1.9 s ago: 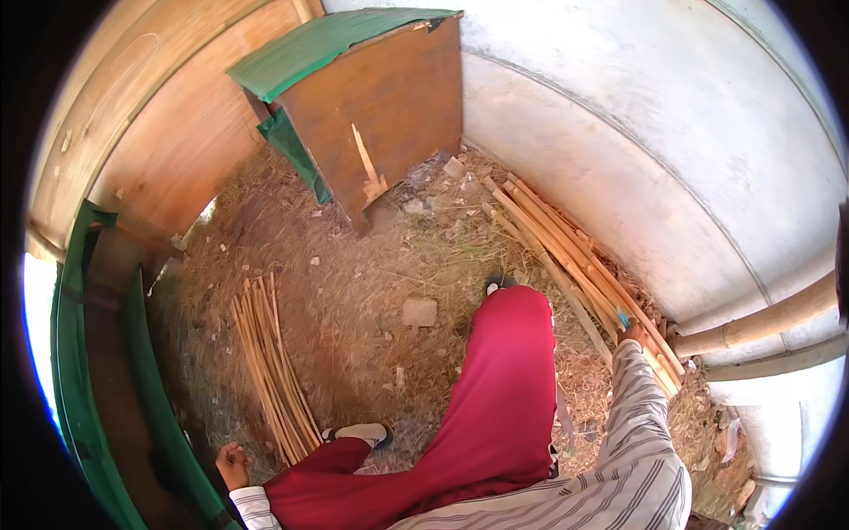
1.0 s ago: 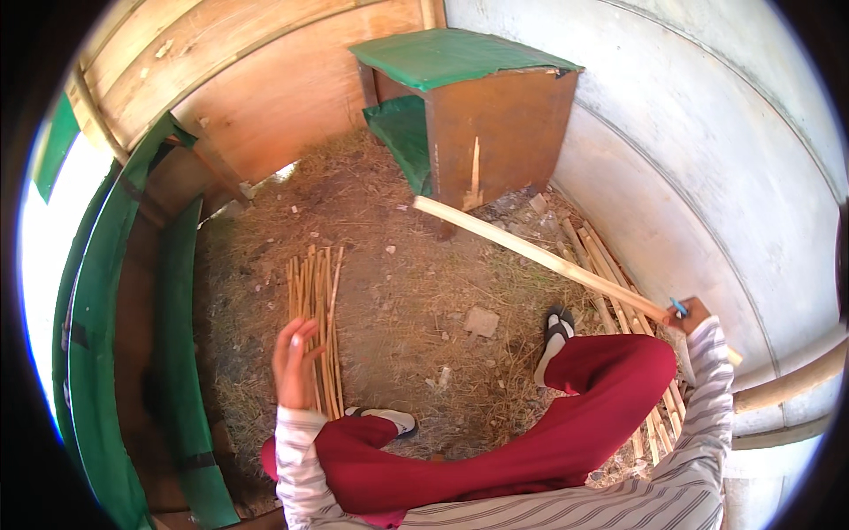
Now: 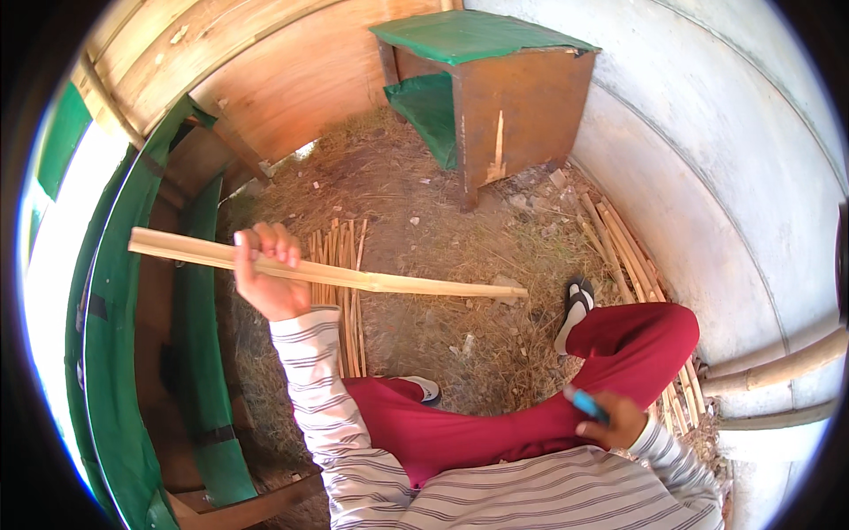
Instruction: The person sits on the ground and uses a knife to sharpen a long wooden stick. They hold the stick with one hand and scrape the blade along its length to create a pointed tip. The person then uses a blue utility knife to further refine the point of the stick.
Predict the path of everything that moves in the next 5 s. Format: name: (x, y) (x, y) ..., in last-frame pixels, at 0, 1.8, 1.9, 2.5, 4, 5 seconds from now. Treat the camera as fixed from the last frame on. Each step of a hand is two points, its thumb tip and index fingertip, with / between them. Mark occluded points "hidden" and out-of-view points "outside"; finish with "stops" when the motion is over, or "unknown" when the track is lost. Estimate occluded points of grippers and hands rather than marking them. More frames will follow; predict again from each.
long split bamboo stick: (361, 281) (436, 196) (438, 195) (437, 198) (477, 178) (518, 157)
blue utility knife: (588, 405) (567, 438) stops
left hand: (239, 232)/(255, 260) (350, 55)/(343, 88) (349, 54)/(343, 89) (353, 58)/(348, 95) (447, 18)/(454, 51) outside/(483, 35)
right hand: (581, 434)/(579, 400) (584, 437)/(589, 442) (584, 437)/(589, 442) (584, 426)/(589, 433) (594, 422)/(595, 436) (569, 251)/(573, 262)

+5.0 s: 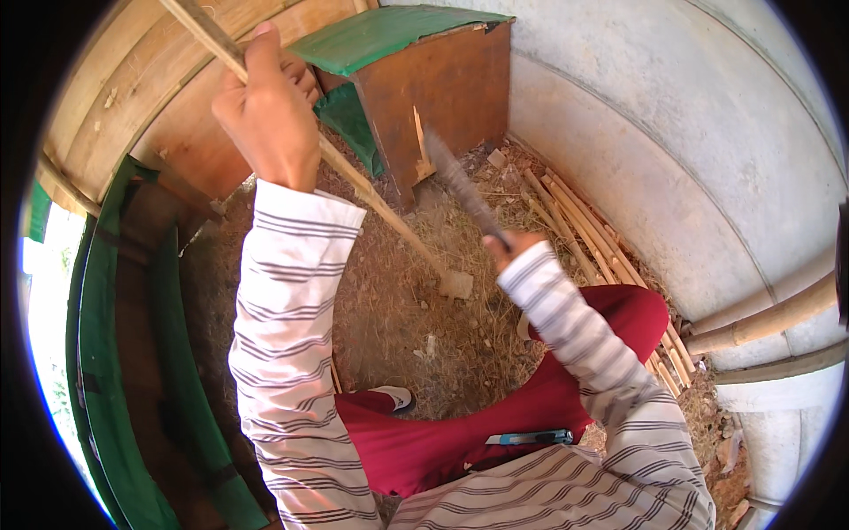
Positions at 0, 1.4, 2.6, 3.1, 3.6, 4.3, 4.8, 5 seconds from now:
long split bamboo stick: (358, 183) (360, 204) (328, 218) (319, 231) (326, 227) (328, 242) (321, 250) (318, 253)
large steel knife: (467, 192) (454, 282) (452, 281) (438, 282) (455, 287) (453, 285) (454, 288) (433, 278)
left hand: (272, 32)/(288, 71) (252, 75)/(266, 108) (202, 120)/(216, 142) (186, 144)/(204, 179) (186, 151)/(205, 186) (167, 200)/(182, 222) (172, 208)/(186, 227) (158, 220)/(173, 240)
right hand: (492, 243)/(502, 253) (469, 310)/(482, 321) (465, 308)/(472, 320) (462, 315)/(470, 323) (465, 313)/(475, 322) (464, 314)/(472, 322) (473, 319)/(482, 322) (458, 311)/(469, 317)

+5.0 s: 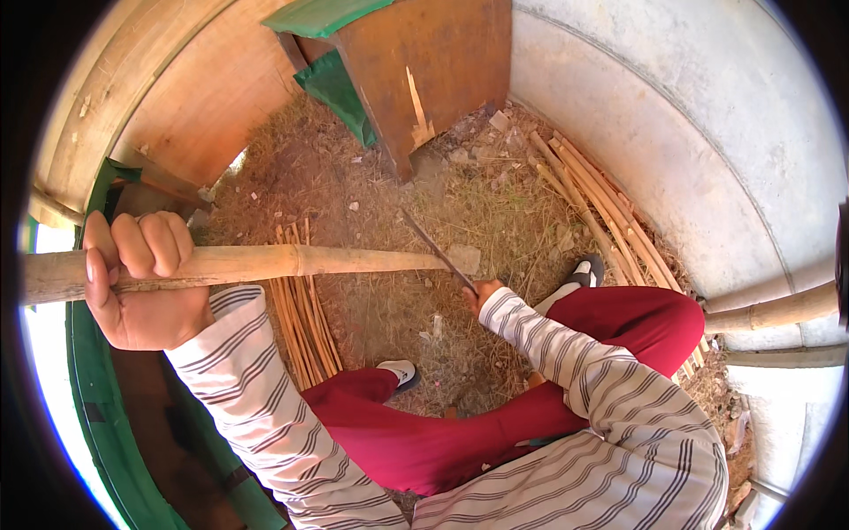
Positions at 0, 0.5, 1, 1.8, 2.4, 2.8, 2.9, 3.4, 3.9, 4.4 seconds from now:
long split bamboo stick: (295, 260) (304, 237) (296, 231) (305, 234) (293, 255) (305, 229) (299, 228) (292, 221) (328, 217) (330, 222)
large steel knife: (440, 253) (469, 263) (456, 260) (468, 259) (430, 259) (442, 245) (440, 240) (364, 198) (344, 173) (352, 181)
left hand: (90, 258)/(116, 273) (109, 169)/(134, 207) (129, 138)/(148, 154) (104, 173)/(133, 205) (109, 190)/(131, 226) (117, 161)/(138, 181) (120, 151)/(138, 169) (167, 72)/(182, 117) (171, 74)/(193, 89) (171, 59)/(193, 96)
right hand: (468, 289)/(480, 295) (480, 292)/(491, 303) (475, 288)/(487, 300) (477, 291)/(489, 301) (458, 294)/(468, 300) (466, 281)/(479, 290) (463, 276)/(480, 288) (431, 273)/(457, 291) (406, 263)/(435, 277) (413, 264)/(442, 277)

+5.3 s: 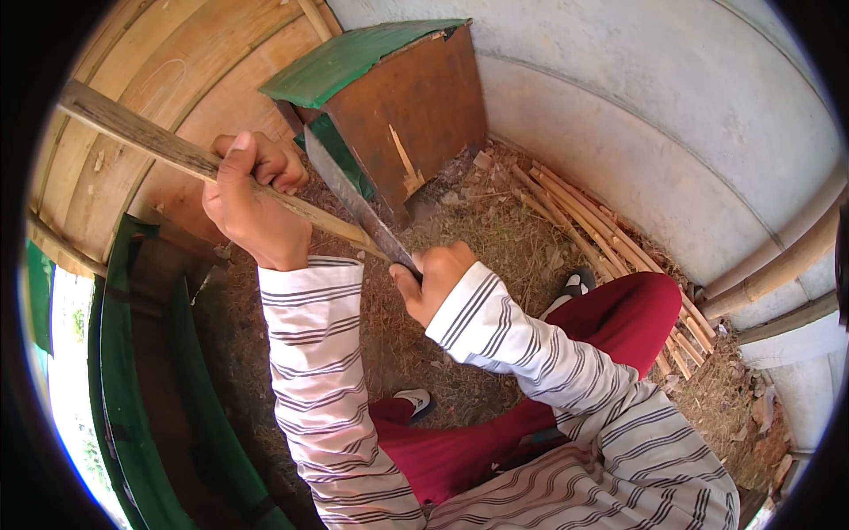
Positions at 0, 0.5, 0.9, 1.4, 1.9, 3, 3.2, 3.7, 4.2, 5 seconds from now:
long split bamboo stick: (348, 232) (328, 242) (334, 240) (363, 243) (357, 235) (325, 238) (333, 232) (345, 237) (361, 237) (344, 214)
large steel knife: (361, 209) (327, 217) (338, 221) (375, 225) (375, 229) (388, 240) (353, 219) (355, 220) (391, 232) (489, 213)
left hand: (242, 140)/(251, 174) (235, 158)/(243, 189) (242, 163)/(247, 194) (244, 173)/(250, 198) (242, 131)/(256, 173) (242, 133)/(248, 166) (246, 126)/(258, 153) (236, 135)/(245, 168) (244, 152)/(248, 179) (215, 117)/(238, 125)
right hand: (395, 274)/(420, 285) (377, 276)/(401, 285) (390, 276)/(415, 286) (413, 276)/(431, 280) (412, 283)/(430, 291) (436, 296)/(457, 306) (396, 283)/(425, 292) (401, 291)/(424, 299) (420, 284)/(439, 293) (514, 257)/(524, 269)

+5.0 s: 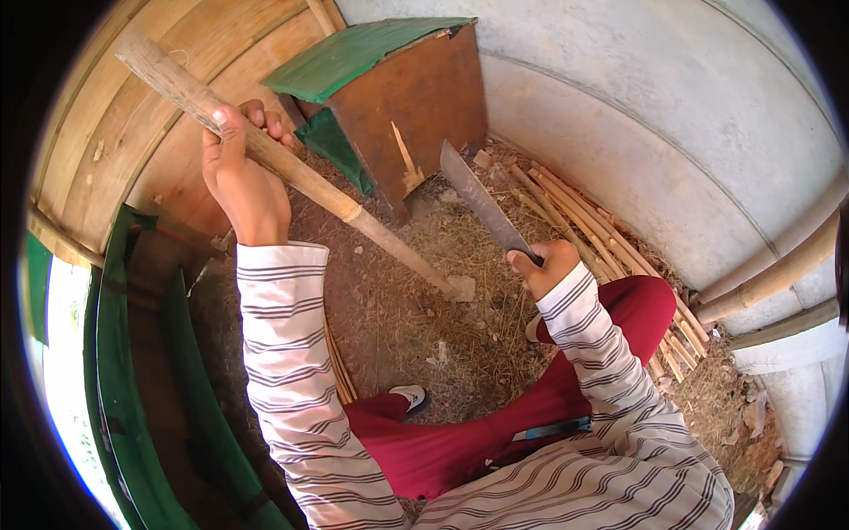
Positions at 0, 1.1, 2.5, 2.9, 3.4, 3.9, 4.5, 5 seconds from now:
long split bamboo stick: (345, 208) (359, 211) (369, 205) (373, 212) (372, 215) (362, 227) (370, 231) (371, 227)
large steel knife: (488, 211) (368, 199) (379, 195) (374, 195) (381, 203) (374, 201) (387, 214) (384, 208)
left hand: (218, 106)/(240, 114) (295, 79)/(308, 107) (273, 63)/(292, 92) (274, 66)/(287, 96) (275, 68)/(291, 97) (261, 88)/(284, 109) (270, 80)/(291, 109) (277, 73)/(294, 105)
right hand: (512, 256)/(521, 268) (402, 239)/(424, 252) (415, 252)/(435, 261) (412, 243)/(432, 250) (419, 252)/(438, 258) (409, 253)/(436, 260) (418, 250)/(446, 256) (413, 234)/(444, 242)

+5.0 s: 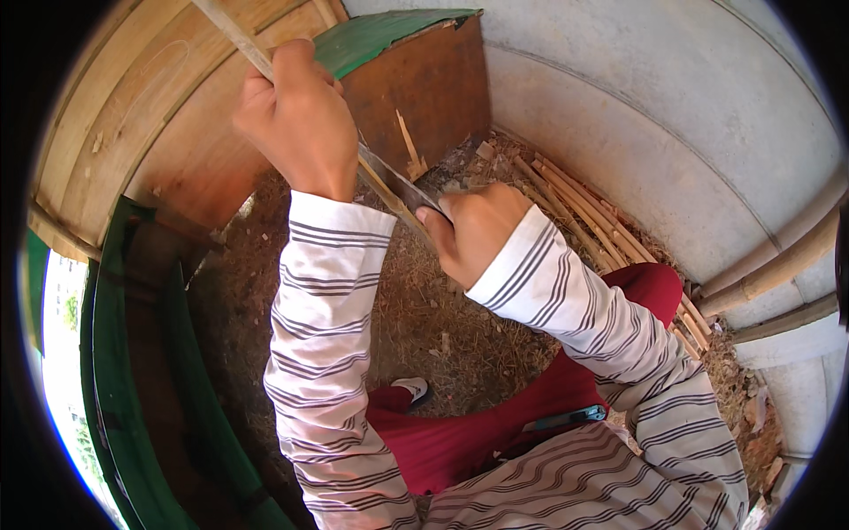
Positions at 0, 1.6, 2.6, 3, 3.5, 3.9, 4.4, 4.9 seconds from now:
long split bamboo stick: (390, 200) (398, 208) (385, 203) (379, 207) (351, 207) (354, 200) (358, 204) (343, 212)
large steel knife: (399, 185) (399, 193) (378, 193) (403, 221) (425, 252) (368, 217) (387, 214) (441, 267)
left hand: (298, 41)/(314, 73) (284, 52)/(294, 82) (262, 66)/(263, 114) (250, 66)/(257, 109) (219, 99)/(225, 136) (225, 82)/(230, 118) (224, 87)/(225, 126) (209, 108)/(211, 141)
right hand: (429, 212)/(460, 221) (452, 237)/(473, 245) (434, 249)/(446, 246) (443, 269)/(452, 266) (454, 288)/(461, 280) (430, 280)/(438, 274) (439, 269)/(449, 267) (470, 301)/(475, 297)

